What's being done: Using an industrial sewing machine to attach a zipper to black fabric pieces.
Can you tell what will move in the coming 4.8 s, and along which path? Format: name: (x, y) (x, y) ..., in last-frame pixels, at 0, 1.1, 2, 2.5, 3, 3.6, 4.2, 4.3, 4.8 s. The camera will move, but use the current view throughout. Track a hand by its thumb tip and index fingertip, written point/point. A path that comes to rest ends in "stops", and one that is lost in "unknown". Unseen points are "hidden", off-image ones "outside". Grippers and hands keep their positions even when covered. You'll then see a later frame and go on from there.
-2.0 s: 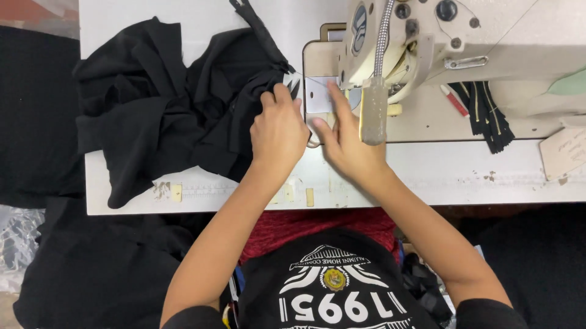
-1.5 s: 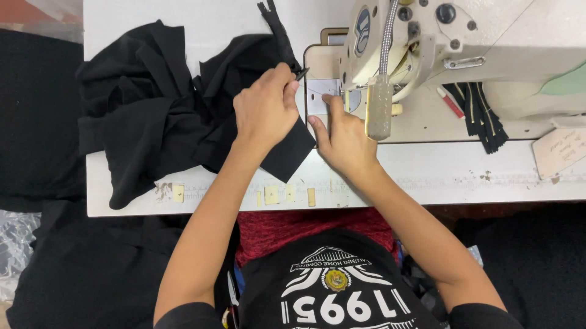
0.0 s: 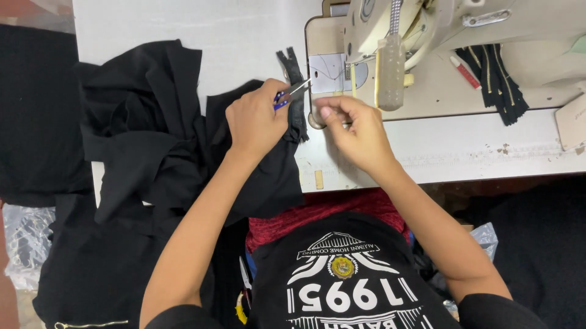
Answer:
black fabric garment: (188, 142) (192, 142) (188, 142) (199, 136) (196, 138) (199, 138) (202, 134) (203, 132) (198, 130)
black zipper with metal teeth: (296, 96) (309, 97) (287, 90) (303, 107) (291, 99) (294, 106) (301, 107) (302, 106) (313, 110)
blue thread snips: (289, 94) hidden (409, 128) stops
left hand: (289, 99)/(283, 89) (303, 116)/(303, 110) (216, 114)/(228, 86) (263, 90)/(280, 82) (271, 93)/(267, 73) (270, 85)/(273, 62) (283, 77)/(284, 78) (274, 85)/(285, 69) (279, 60)/(290, 67)
right hand: (324, 109)/(318, 103) (335, 99)/(330, 106) (303, 133)/(303, 124) (331, 108)/(324, 104) (299, 98)/(307, 85) (313, 92)/(316, 90) (321, 85)/(322, 80) (313, 86)/(317, 72) (314, 75)/(305, 65)

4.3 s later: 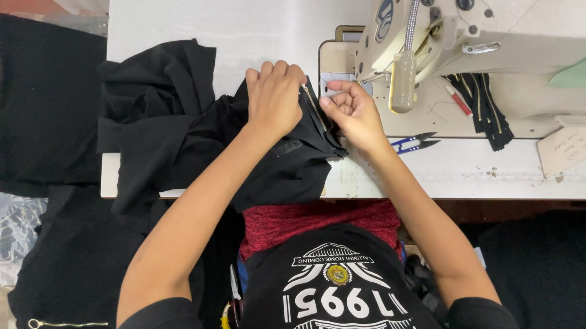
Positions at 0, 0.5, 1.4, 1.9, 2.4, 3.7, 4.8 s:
black zipper with metal teeth: (317, 111) (329, 114) (333, 114) (333, 116) (322, 130) (312, 139) (318, 138)
left hand: (288, 95)/(300, 82) (300, 70)/(309, 77) (321, 111)/(322, 106) (327, 118)/(327, 115) (311, 142)/(312, 152) (292, 110)/(298, 107) (310, 100)/(312, 102)
right hand: (326, 98)/(330, 86) (330, 87)/(321, 77) (338, 83)/(330, 91) (339, 87)/(330, 91) (336, 95)/(333, 87) (327, 125)/(330, 125) (323, 125)/(325, 117)

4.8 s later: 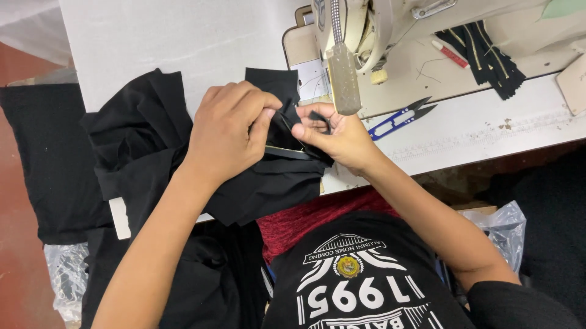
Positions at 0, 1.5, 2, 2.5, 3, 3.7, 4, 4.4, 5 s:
black fabric garment: (188, 160) (194, 162) (199, 156) (205, 158) (205, 160) (208, 160) (210, 159) (216, 155) (224, 135)
black zipper with metal teeth: (295, 142) (314, 136) (318, 139) (328, 150) (328, 154) (334, 156) (335, 156) (338, 154) (340, 133)
left hand: (270, 110)/(274, 110) (266, 136)/(287, 121) (301, 124)/(293, 123) (308, 115)/(311, 117) (318, 116)/(318, 114) (317, 110)/(321, 112) (320, 115)/(321, 111) (321, 101)/(320, 102) (327, 85)/(306, 90)
right hand: (298, 125)/(300, 115) (312, 125)/(311, 116) (321, 131)/(317, 123) (328, 129)/(325, 127) (326, 129)/(321, 123) (331, 125)/(328, 124) (332, 127)/(331, 128) (337, 126)/(338, 125) (342, 109)/(339, 103)

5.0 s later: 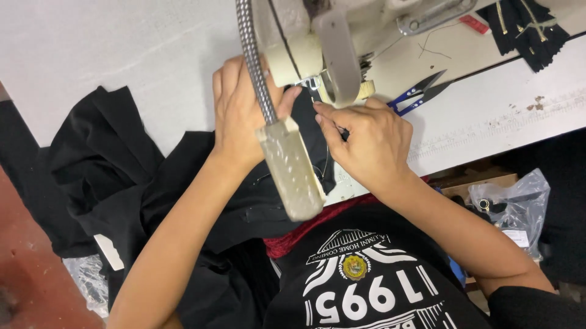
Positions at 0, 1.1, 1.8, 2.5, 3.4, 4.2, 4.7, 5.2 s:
black fabric garment: (183, 174) (180, 169) (177, 169) (174, 170) (173, 164) (176, 154) stops
black zipper with metal teeth: (323, 146) (322, 137) (320, 134) stops
left hand: (299, 91)/(276, 97) (309, 120)/(307, 90) (299, 105)/(303, 94) (306, 115)/(301, 95) (300, 96)/(301, 88) (279, 87)/(269, 97) (281, 85)/(283, 84) (277, 79)/(272, 75)
right hand: (323, 115)/(319, 106) (322, 116)/(322, 116) (331, 114)/(315, 116) (329, 113)/(315, 115) (327, 107)/(316, 108) (319, 100)/(335, 100) (317, 99)/(338, 100) (323, 105)/(323, 97)

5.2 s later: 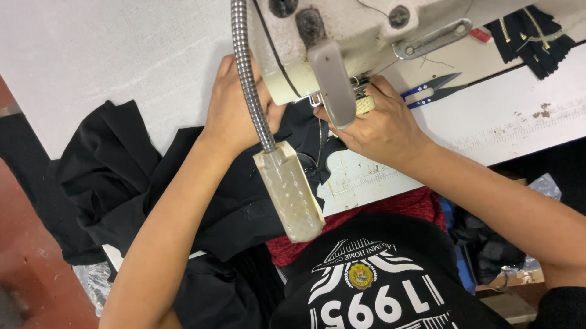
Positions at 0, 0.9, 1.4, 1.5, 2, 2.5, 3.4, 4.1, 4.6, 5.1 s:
black fabric garment: (179, 169) (179, 169) (177, 168) (178, 168) (177, 173) (180, 174) (188, 188) stops
left hand: (278, 94)/(274, 90) (291, 105)/(287, 103) (255, 88)/(262, 77) (258, 86)/(267, 78) (262, 96)/(259, 85) (283, 105)/(303, 100) (321, 172)/(308, 172) (311, 136)/(305, 135) (304, 125)/(290, 135) (309, 116)/(286, 131)
right hand: (324, 118)/(323, 110) (319, 121)/(357, 127) (319, 120)/(334, 111) (319, 120)/(341, 116) (322, 120)/(336, 121) (323, 119)/(317, 109) (355, 136)/(359, 128) (326, 154)/(330, 149) (327, 157)/(324, 142) (334, 167)/(337, 163)

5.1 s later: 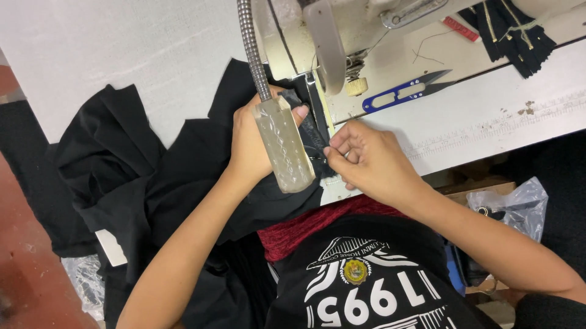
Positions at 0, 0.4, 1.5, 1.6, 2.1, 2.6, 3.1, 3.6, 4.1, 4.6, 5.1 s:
black fabric garment: (188, 169) (191, 170) (196, 170) (196, 170) (197, 168) (197, 161) (194, 162) (192, 164) (193, 162) (187, 164) (186, 167)
left hand: (306, 102)/(283, 116) (312, 96)/(293, 102) (305, 83)/(290, 97) (305, 79)/(290, 93) (295, 86)/(282, 96) (294, 95)/(284, 103) (304, 81)/(308, 67) (300, 79)/(311, 62) (294, 86)/(293, 87) (295, 98)/(306, 93) (299, 100)/(309, 92)
right hand: (328, 153)/(332, 150) (336, 143)/(317, 139) (327, 152)/(329, 151) (327, 153)/(330, 152) (320, 144)/(314, 125) (313, 144)/(319, 111) (312, 144)/(328, 113) (311, 145)/(319, 107) (314, 147)/(319, 104) (314, 147)/(313, 101) (314, 140)/(312, 94)

